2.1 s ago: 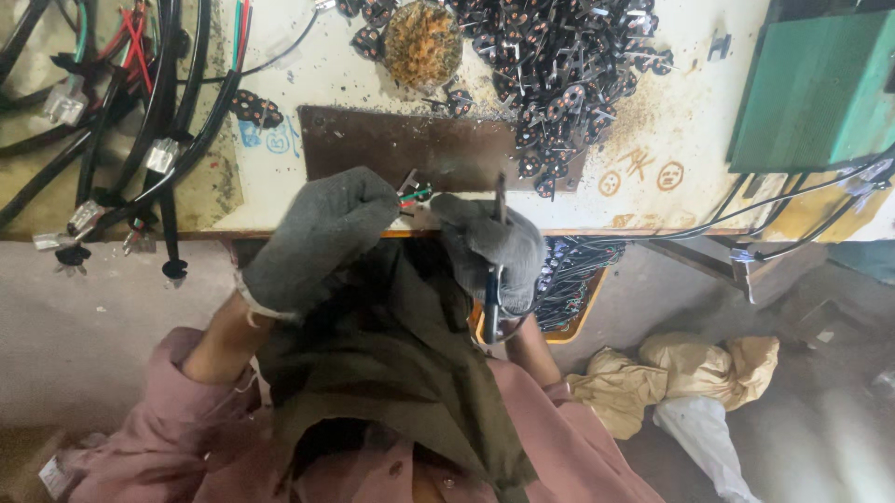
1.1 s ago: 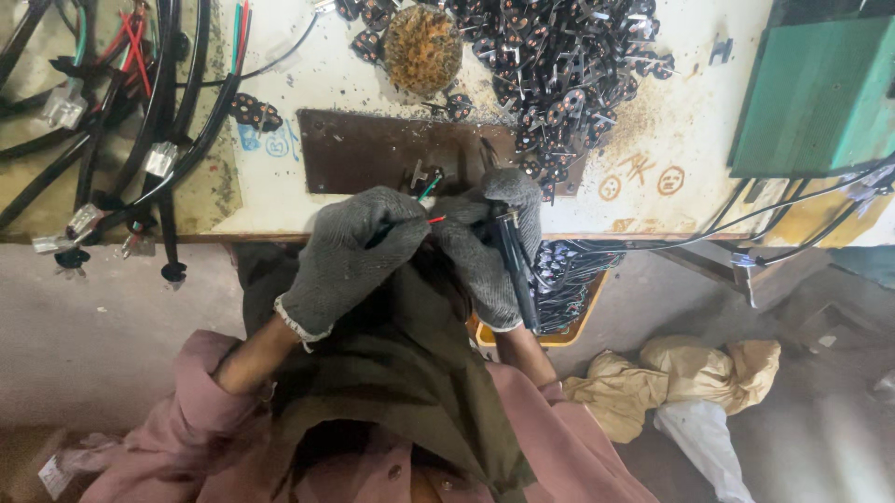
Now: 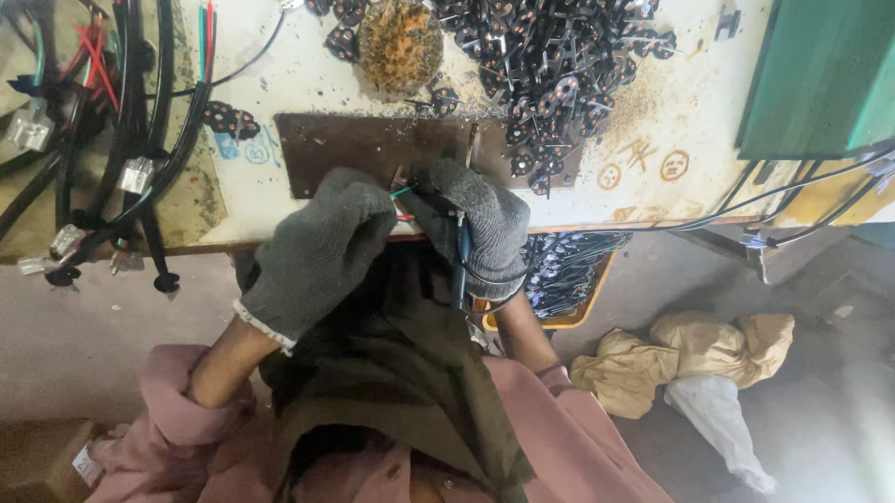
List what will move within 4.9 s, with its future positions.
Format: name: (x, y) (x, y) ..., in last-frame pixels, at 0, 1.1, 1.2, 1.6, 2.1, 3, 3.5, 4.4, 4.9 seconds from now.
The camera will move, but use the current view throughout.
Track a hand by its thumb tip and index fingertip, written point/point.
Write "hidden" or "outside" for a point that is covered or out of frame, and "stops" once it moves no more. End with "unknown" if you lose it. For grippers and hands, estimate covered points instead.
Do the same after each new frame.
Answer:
soldering iron with blue-black handle: (463, 231) (464, 227) (465, 227) (482, 259) (481, 253) (468, 252) (471, 255) (479, 140) (482, 197)
black cable with red and green wires: (392, 204) (401, 177) (402, 177) (405, 173) hidden hidden hidden hidden hidden
small black round socket with metal tab: (408, 179) (417, 173) (417, 172) (412, 175) (410, 173) (411, 181) (410, 176) (382, 143) (376, 148)
left hand: (386, 218)/(382, 208) (399, 183)/(388, 181) (399, 181)/(388, 180) (394, 180)/(385, 181) (404, 186)/(393, 184) (402, 195)/(396, 175) (400, 190)/(394, 177) (368, 150)/(357, 146) (365, 153)/(353, 146)
right hand: (419, 203)/(440, 175) (412, 197)/(431, 163) (411, 196)/(428, 159) (450, 224)/(451, 212) (448, 234)/(455, 212) (436, 233)/(440, 218) (441, 244)/(443, 227) (492, 67)/(463, 80) (469, 167)/(467, 132)

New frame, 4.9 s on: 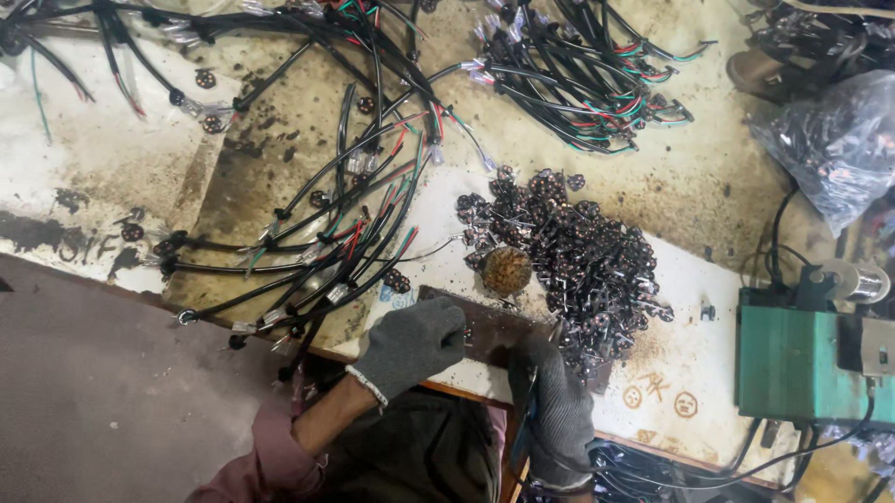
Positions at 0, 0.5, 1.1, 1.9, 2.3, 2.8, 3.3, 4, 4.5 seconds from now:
soldering iron with blue-black handle: (533, 394) (577, 456) (520, 400) (555, 421) (542, 402) (536, 415) (582, 474) (524, 432) (516, 440)
black cable with red and green wires: hidden hidden hidden hidden (321, 109) (467, 312) (448, 381) (452, 386) (445, 383)
left hand: (459, 337)/(452, 330) (456, 343)/(453, 338) (479, 379)/(472, 367) (559, 405)/(594, 374) (302, 152)/(285, 154) (461, 346)/(477, 367) (444, 380)/(446, 375) (451, 394)/(451, 386) (445, 381)/(449, 389)
right hand: (526, 368)/(530, 343) (571, 399)/(596, 378) (506, 370)/(518, 355) (528, 366)/(535, 353) (534, 351)/(533, 334) (529, 398)/(546, 359) (557, 417)/(545, 426) (479, 397)/(504, 381) (462, 409)/(494, 384)

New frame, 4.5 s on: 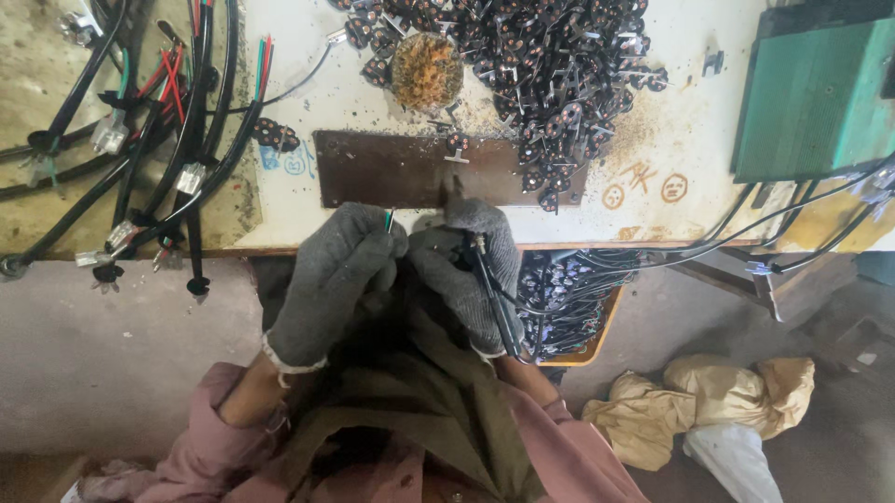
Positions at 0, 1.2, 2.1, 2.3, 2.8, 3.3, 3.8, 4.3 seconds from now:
soldering iron with blue-black handle: (482, 272) (489, 267) (501, 262) (509, 247) (488, 229) (476, 233) (488, 276) (481, 274)
black cable with red and green wires: (386, 235) (412, 255) (421, 246) (380, 195) (377, 120) (380, 199) (399, 203) (406, 209)
small black round socket with metal tab: (456, 144) (456, 144) (456, 144) (456, 144) (445, 173) (422, 176) stops
left hand: (385, 233)/(394, 240) (409, 265)/(406, 255) (412, 246)/(411, 242) (394, 193)/(378, 188) (403, 108)/(390, 102) (398, 205)/(394, 191) (409, 205)/(402, 195) (421, 204)/(409, 195)
right hand: (417, 256)/(446, 221) (434, 244)/(449, 228) (439, 250)/(466, 220) (466, 189)/(488, 166) (433, 204)/(463, 166) (433, 221)/(453, 178) (468, 268)/(478, 236) (460, 264)/(463, 237)

